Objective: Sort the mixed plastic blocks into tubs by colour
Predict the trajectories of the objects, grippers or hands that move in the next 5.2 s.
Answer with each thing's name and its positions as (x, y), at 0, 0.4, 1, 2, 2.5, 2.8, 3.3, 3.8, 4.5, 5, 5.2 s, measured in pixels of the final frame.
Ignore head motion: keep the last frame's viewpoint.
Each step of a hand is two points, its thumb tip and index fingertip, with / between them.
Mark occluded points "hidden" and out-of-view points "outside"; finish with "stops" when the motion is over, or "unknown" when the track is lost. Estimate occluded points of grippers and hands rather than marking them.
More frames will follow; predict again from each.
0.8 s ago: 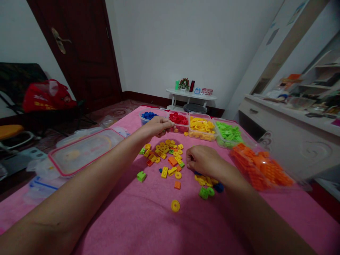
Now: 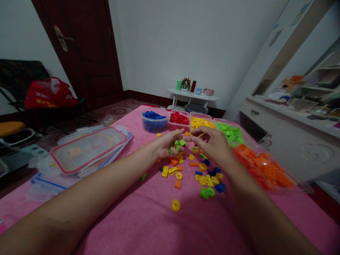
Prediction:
handful of green blocks: (178, 146) (177, 145) (175, 145) (189, 156) (217, 136) (246, 124) hidden hidden hidden hidden hidden
small bunch of green blocks: hidden hidden hidden hidden hidden hidden hidden hidden (151, 117) (157, 124) (178, 136)
green square block: (143, 176) (143, 176) (143, 176) (143, 176) (143, 176) (143, 176) (143, 176) (143, 176) (143, 176) (151, 160) hidden
small green brick: (143, 150) (143, 150) (143, 150) (143, 150) (143, 150) (143, 150) (143, 150) (143, 150) (150, 150) hidden hidden
left hand: (185, 130)/(190, 140) (184, 134)/(186, 139) (181, 132)/(185, 136) (198, 133)/(204, 145) (197, 129)/(201, 130) (186, 124)/(188, 128) (170, 153)/(178, 151) (169, 122)/(169, 123) (156, 109)/(155, 109) (163, 116)/(163, 117) (179, 122)/(186, 135)
right hand: (191, 139)/(190, 136) (198, 145)/(197, 142) (208, 154)/(204, 154) (190, 140)/(185, 142) (212, 127)/(216, 127) (253, 110)/(249, 112) (198, 156)/(194, 154) (177, 150)/(171, 149) (144, 154)/(146, 154) (151, 163)/(145, 160) (175, 139)/(174, 132)

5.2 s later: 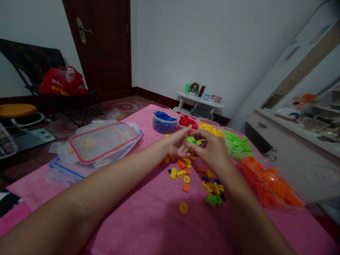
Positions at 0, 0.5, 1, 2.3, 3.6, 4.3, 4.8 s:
pair of green round blocks: (214, 200) (214, 200) (211, 182) hidden hidden hidden hidden
handful of blue blocks: (222, 178) (222, 178) (222, 178) (222, 178) (222, 178) (217, 171) (216, 167)
left hand: (193, 127)/(199, 141) (197, 139)/(195, 142) (172, 163)/(176, 164) (205, 162)/(216, 164) unknown
right hand: (189, 144)/(189, 136) (217, 190)/(217, 190) (209, 185)/(212, 185) (200, 158)/(199, 156) (224, 161)/(223, 162) (221, 176)/(220, 171) (216, 169)/(212, 167)

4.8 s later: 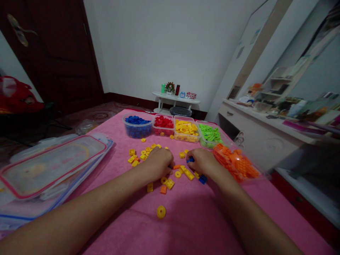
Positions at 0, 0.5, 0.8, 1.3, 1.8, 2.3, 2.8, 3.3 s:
handful of blue blocks: (190, 160) (174, 159) (157, 137) hidden hidden hidden hidden hidden
blue square block: (203, 180) (203, 180) (203, 180) (203, 180) (196, 160) (190, 140) (189, 144) (189, 150)
tiny green block: hidden hidden (172, 163) (172, 163) (172, 163) (176, 147) (168, 152) (181, 147)
left hand: (171, 171)/(171, 168) (178, 144)/(185, 152) (160, 127)/(164, 129) (148, 102)/(152, 110) (174, 159)/(178, 158) (177, 150)/(179, 146) (172, 137)/(180, 142) (172, 134)/(180, 142)
right hand: (192, 163)/(189, 161) (176, 150)/(173, 144) (182, 142)/(180, 141) (196, 140)/(195, 141) (205, 179)/(202, 175) (189, 143)/(186, 140) (189, 144)/(185, 140) (181, 148)/(180, 145)

